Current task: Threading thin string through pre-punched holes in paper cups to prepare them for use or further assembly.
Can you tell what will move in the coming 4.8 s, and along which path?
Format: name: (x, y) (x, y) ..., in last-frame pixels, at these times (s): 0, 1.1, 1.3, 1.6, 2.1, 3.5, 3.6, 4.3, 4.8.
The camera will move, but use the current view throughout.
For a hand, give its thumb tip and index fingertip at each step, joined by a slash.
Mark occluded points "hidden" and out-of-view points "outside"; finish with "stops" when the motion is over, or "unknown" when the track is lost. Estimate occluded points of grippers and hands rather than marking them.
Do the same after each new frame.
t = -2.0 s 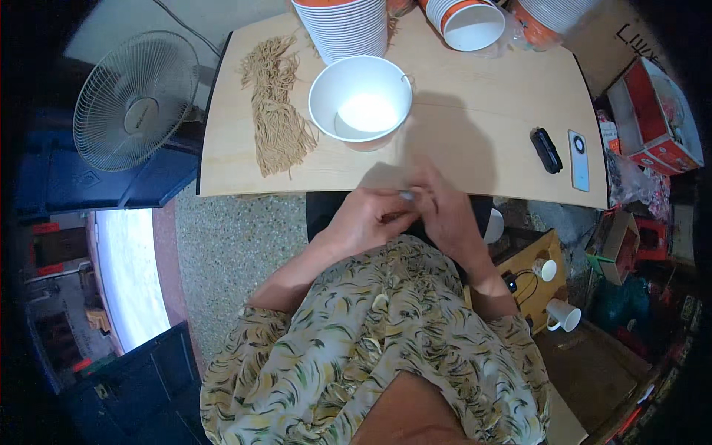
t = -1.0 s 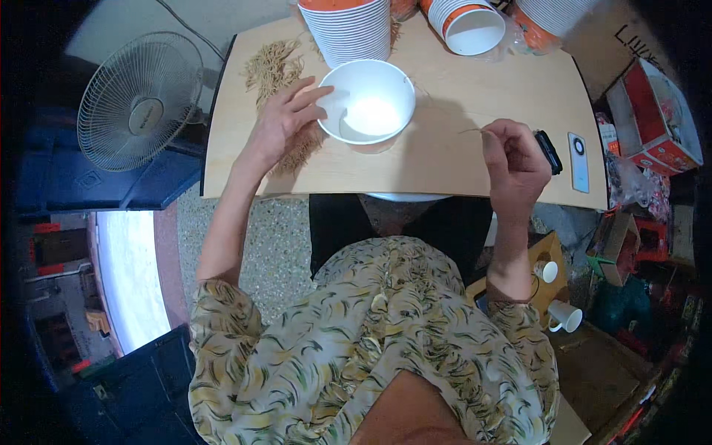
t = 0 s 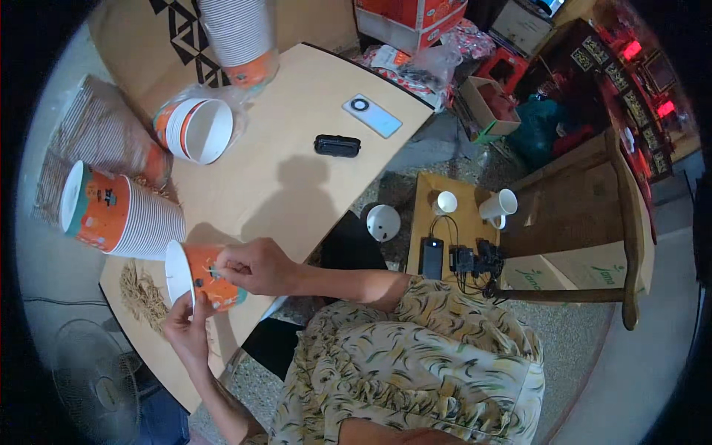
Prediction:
orange paper cup with white interior: (204, 277) (196, 283) (196, 286) (196, 287) (196, 288) (206, 282) (205, 282) (210, 271) (213, 266)
thin beige string: (212, 268) (219, 275) (220, 277) (223, 276) (227, 281) (242, 266) (243, 264) (240, 256) (241, 225)
left hand: (200, 299)/(198, 292) (219, 293)/(204, 274) (219, 296)/(208, 276) (220, 295)/(209, 276) (224, 296)/(211, 277) (243, 287)/(238, 267) (243, 286)/(238, 267) (252, 266)/(237, 254) (256, 267)/(253, 259)
right hand: (224, 272)/(226, 267) (229, 278)/(233, 276) (231, 278)/(237, 276) (232, 279)/(238, 276) (235, 281)/(240, 280) (249, 261)/(242, 254) (248, 257)/(245, 251) (247, 252)/(246, 249) (244, 204)/(238, 199)

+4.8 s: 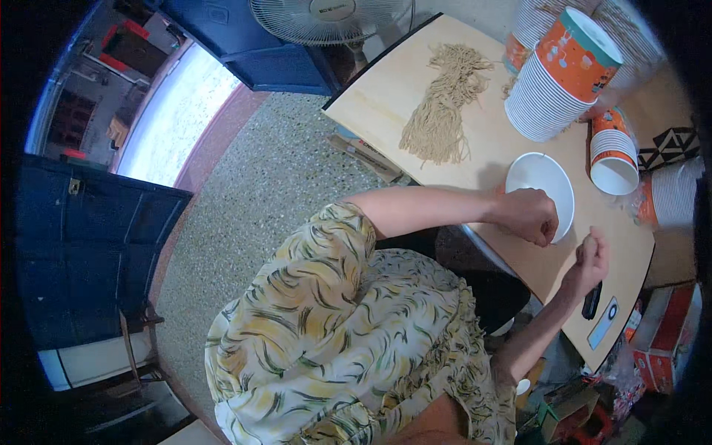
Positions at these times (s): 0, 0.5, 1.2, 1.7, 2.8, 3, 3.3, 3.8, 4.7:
orange paper cup with white interior: (537, 191) (549, 179) (559, 202) (556, 197) (550, 194) (549, 194) (544, 193) (545, 196) (538, 186)
thin beige string: (574, 233) (569, 200) (574, 185) (570, 183) (554, 173) (558, 181) (553, 188) (556, 202) (556, 225)
left hand: (541, 245)/(545, 239) (559, 217)/(556, 215) (555, 221)/(552, 225) (550, 218)/(549, 222) (551, 215)/(550, 220) (549, 214)/(551, 219) (547, 213)/(547, 217) (552, 218)/(552, 223) (553, 224)/(554, 222)
right hand: (588, 237)/(589, 228) (583, 215)/(583, 203) (578, 204)/(577, 194) (580, 198)/(577, 189) (579, 222)/(579, 226) (551, 227)/(553, 229) (556, 224)/(559, 222) (566, 233)/(563, 230) (561, 234)/(563, 225)

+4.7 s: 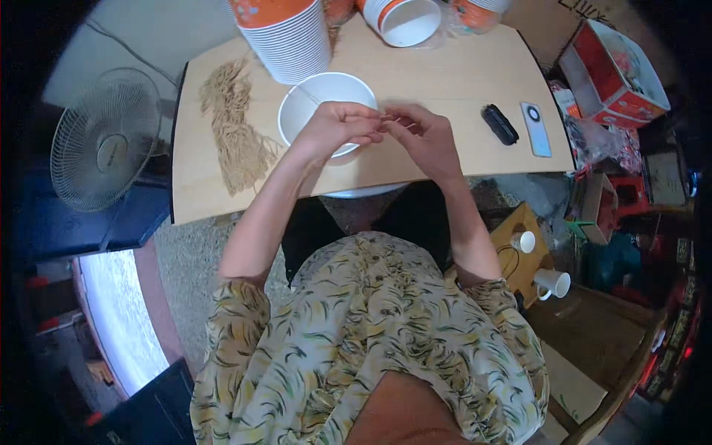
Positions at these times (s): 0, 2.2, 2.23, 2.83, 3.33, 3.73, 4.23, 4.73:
thin beige string: (382, 119) (356, 112) (357, 113) (352, 116) (352, 122) (353, 116) (348, 121) (347, 120)
left hand: (375, 122)/(379, 118) (345, 150)/(349, 149) (345, 150)/(349, 148) (345, 149)/(343, 143) (336, 143)/(338, 140) (337, 139)/(341, 134) stops
right hand: (391, 121)/(388, 111) (366, 129)/(364, 132) (365, 129)/(363, 132) (350, 132)/(352, 139) (364, 122)/(360, 124) (354, 147)/(357, 135) (354, 143)/(356, 141) (354, 139)/(354, 139)

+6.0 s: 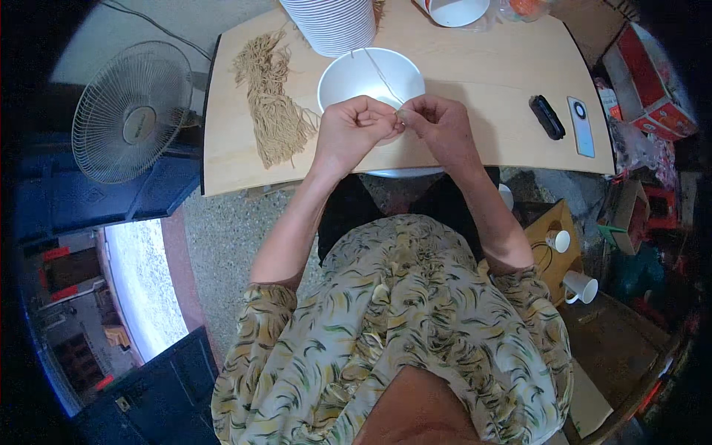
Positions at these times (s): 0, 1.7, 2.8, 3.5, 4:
thin beige string: (394, 95) (398, 95) (402, 89) (411, 87) (422, 83)
right hand: (402, 114)/(401, 115) (403, 117)/(403, 117) (410, 103)/(407, 98) (420, 95)/(418, 93) (437, 92)/(431, 83)

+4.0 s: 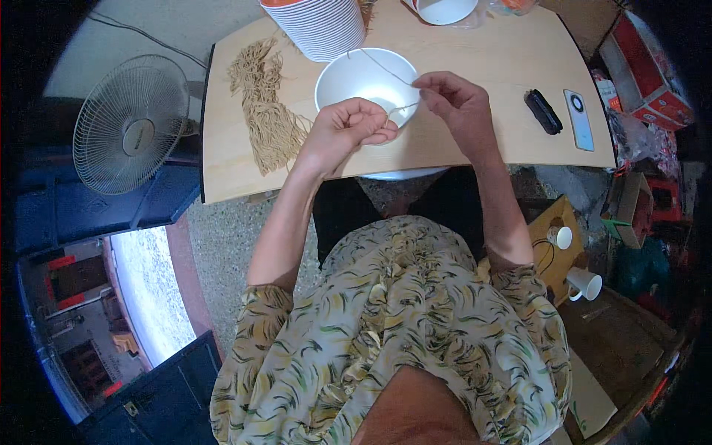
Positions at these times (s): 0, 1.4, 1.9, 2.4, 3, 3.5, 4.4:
thin beige string: (407, 85) (387, 92) (398, 102) (399, 108) (396, 118) (400, 132) (391, 90)
left hand: (381, 116)/(386, 118) (394, 119)/(395, 123) (390, 115)/(395, 120) (388, 116)/(394, 120) (373, 120)/(380, 118) (381, 130)/(385, 128) (377, 126)/(377, 117)
right hand: (422, 93)/(417, 84) (412, 121)/(409, 113) (414, 109)/(412, 108) (408, 107)/(405, 104) (415, 121)/(414, 119) (415, 124)/(413, 123) (386, 107)/(383, 110)

